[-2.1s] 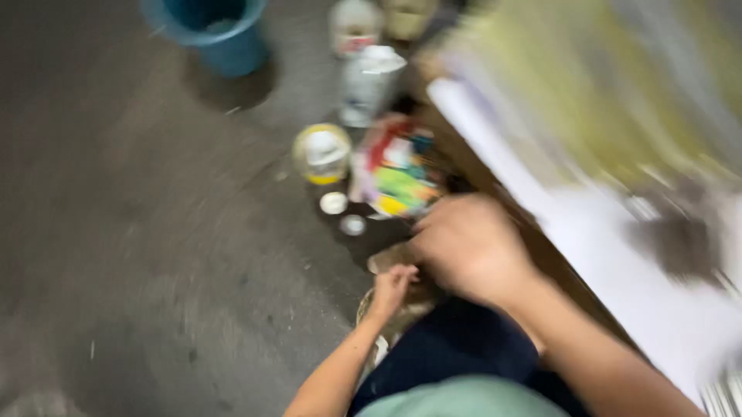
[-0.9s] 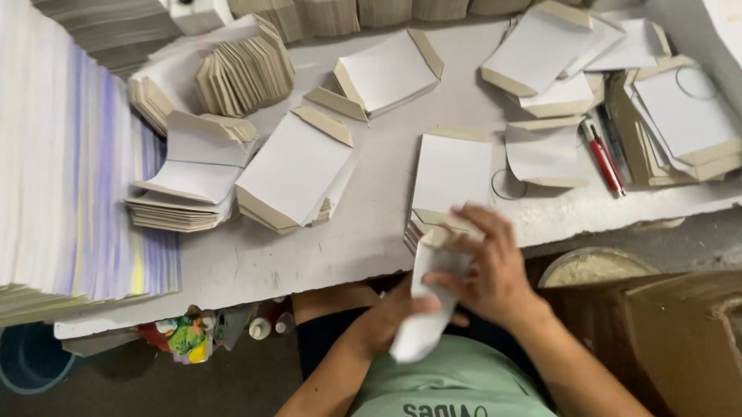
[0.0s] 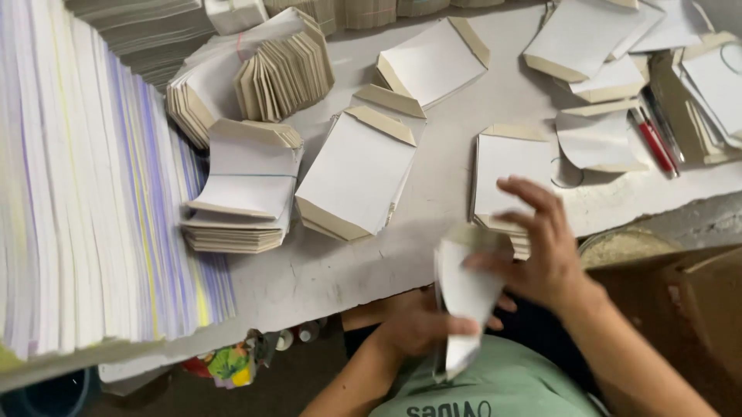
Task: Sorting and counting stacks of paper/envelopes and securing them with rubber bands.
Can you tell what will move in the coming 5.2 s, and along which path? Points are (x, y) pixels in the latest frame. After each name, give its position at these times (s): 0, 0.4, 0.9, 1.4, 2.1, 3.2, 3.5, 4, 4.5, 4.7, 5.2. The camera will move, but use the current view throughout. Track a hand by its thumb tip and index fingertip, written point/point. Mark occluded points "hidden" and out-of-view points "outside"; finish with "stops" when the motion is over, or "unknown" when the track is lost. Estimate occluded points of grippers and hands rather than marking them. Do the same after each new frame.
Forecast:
small stack of white envelopes with tan flaps: (466, 299) (427, 286) (480, 294) (423, 253) (424, 254) (492, 291) (426, 253) (450, 275) (501, 295) (464, 281) (459, 258)
left hand: (471, 325)/(492, 274) (406, 286)/(447, 238) (515, 322)/(523, 283) (475, 259)/(462, 219) (465, 264)/(461, 225) (551, 332)/(516, 232) (487, 268)/(447, 203) (512, 309)/(473, 225) (554, 342)/(536, 258) (515, 320)/(489, 236) (475, 276)/(498, 246)
right hand: (464, 261)/(500, 206) (502, 250)/(510, 235) (509, 239)/(537, 202) (510, 286)/(534, 278) (504, 285)/(526, 274) (553, 229)/(567, 197) (509, 272)/(532, 259) (520, 249)/(532, 212) (556, 252)/(569, 212) (519, 251)/(529, 215) (508, 353)/(523, 320)

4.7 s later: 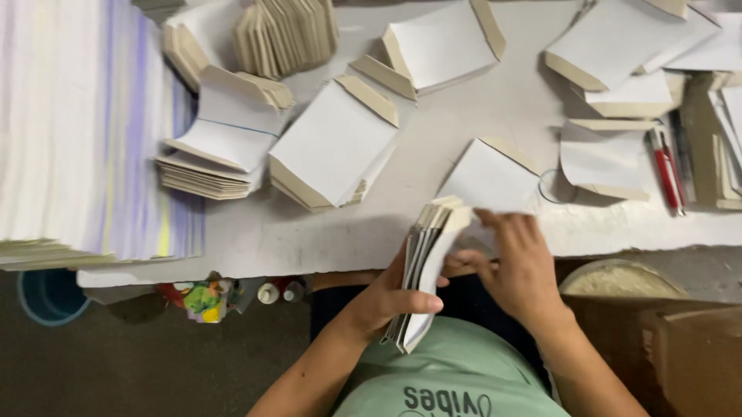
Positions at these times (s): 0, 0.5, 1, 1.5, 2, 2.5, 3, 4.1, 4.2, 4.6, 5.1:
small stack of white envelopes with tan flaps: (427, 269) (419, 255) (460, 282) (432, 237) (320, 160) (385, 219) (401, 238) (345, 123) (347, 120) hidden hidden
thick stack of white envelopes with tan flaps: (335, 144) (335, 144) (335, 144) (335, 144) (335, 144) (335, 144) (335, 144) (335, 144) (335, 144) (284, 234) (326, 254)
left hand: (430, 306)/(441, 225) (406, 258)/(451, 238) (420, 281)/(460, 274) (389, 247)/(378, 224) (302, 191)/(266, 183) (353, 262)/(338, 228) (397, 279)/(309, 211) (324, 231)/(271, 200) (313, 263)/(276, 232) (266, 305)/(268, 285) (322, 298)/(244, 235)
right hand: (467, 246)/(487, 212) (428, 339)/(452, 312) (474, 273)/(489, 262) (462, 235)/(472, 221) (327, 144)/(335, 91) (415, 223)/(414, 147) (432, 262)/(458, 173) (347, 111)/(356, 56) (348, 111)/(356, 52) (301, 207)/(303, 147) (376, 263)/(379, 170)

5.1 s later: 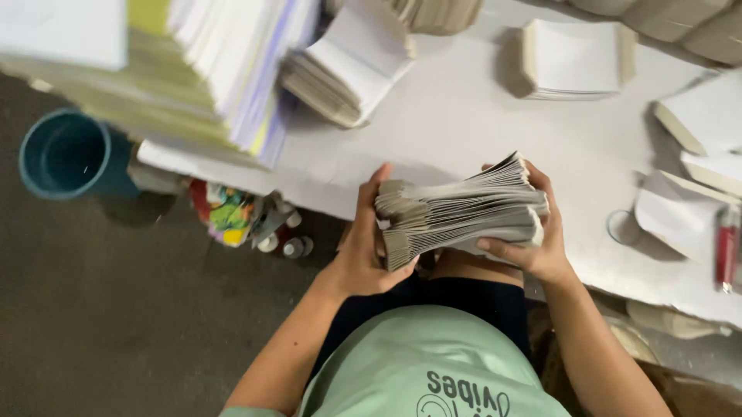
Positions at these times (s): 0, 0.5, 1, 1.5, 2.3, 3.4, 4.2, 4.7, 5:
thick stack of white envelopes with tan flaps: (461, 215) (504, 197) (500, 212) (496, 203) (499, 200) (523, 200) (527, 210) (518, 207) (512, 205)
left hand: (411, 259)/(376, 168) (463, 262)/(424, 140) (451, 238)/(466, 165) (462, 255)/(432, 132) (455, 278)/(419, 142) (451, 225)/(459, 147) (461, 189)/(477, 179) (451, 182)/(459, 180) (454, 176)/(443, 136)
right hand: (479, 246)/(514, 161) (502, 264)/(572, 167) (507, 258)/(568, 154) (499, 259)/(561, 171) (501, 268)/(580, 171) (539, 251)/(601, 175) (533, 249)/(589, 198) (528, 253)/(575, 137) (514, 263)/(574, 153)

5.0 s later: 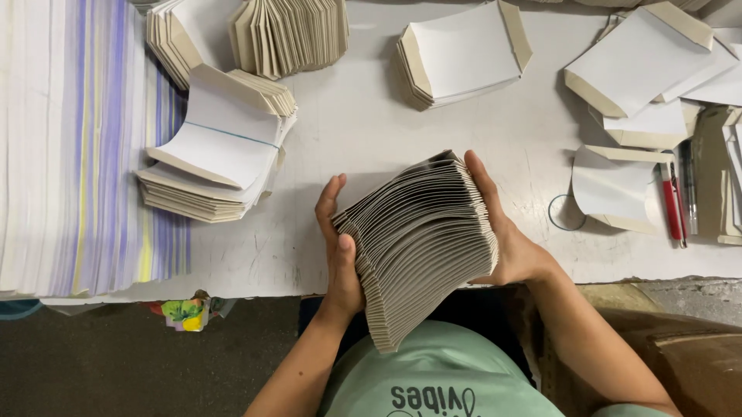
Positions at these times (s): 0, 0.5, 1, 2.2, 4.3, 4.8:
thick stack of white envelopes with tan flaps: (417, 246) (420, 244) (428, 245) (495, 311) (517, 324) (522, 327)
left hand: (345, 236)/(337, 180) (424, 355)/(317, 250) (408, 300)/(358, 200) (427, 368)/(425, 268) (459, 389)/(456, 333) (473, 415)/(458, 353)
right hand: (454, 283)/(477, 158) (456, 272)/(471, 157) (466, 277)/(462, 176) (573, 238)/(486, 232) (543, 221)/(473, 242) (545, 217)/(476, 237)

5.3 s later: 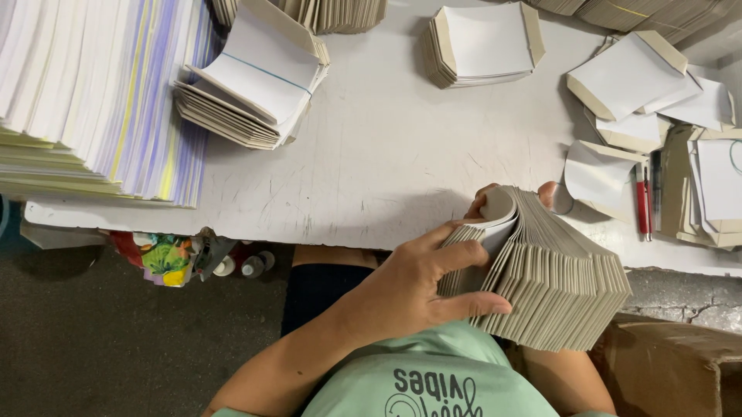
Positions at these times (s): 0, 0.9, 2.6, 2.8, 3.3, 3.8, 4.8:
thick stack of white envelopes with tan flaps: (538, 266) (538, 271) (541, 279) (540, 279) (542, 277) (541, 273) (551, 283)
left hand: (502, 319)/(487, 282) (515, 333)/(488, 281) (520, 340)/(490, 291) (518, 336)/(490, 292) (518, 333)/(493, 290) (490, 303)/(502, 264) (535, 354)/(508, 303)

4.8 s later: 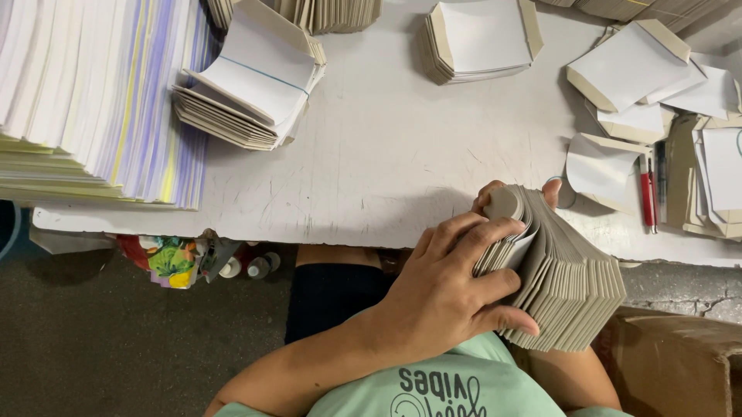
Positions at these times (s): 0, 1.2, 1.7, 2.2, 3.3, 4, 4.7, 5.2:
thick stack of white envelopes with tan flaps: (547, 266) (530, 265) (528, 263) (528, 264) (521, 261) (510, 258) (516, 260) (501, 251)
left hand: (533, 338)/(506, 289) (531, 342)/(501, 289) (528, 336)/(497, 288) (540, 340)/(511, 300) (519, 309)/(522, 281) (549, 339)/(509, 297) (530, 320)/(509, 288) (550, 332)/(510, 294)

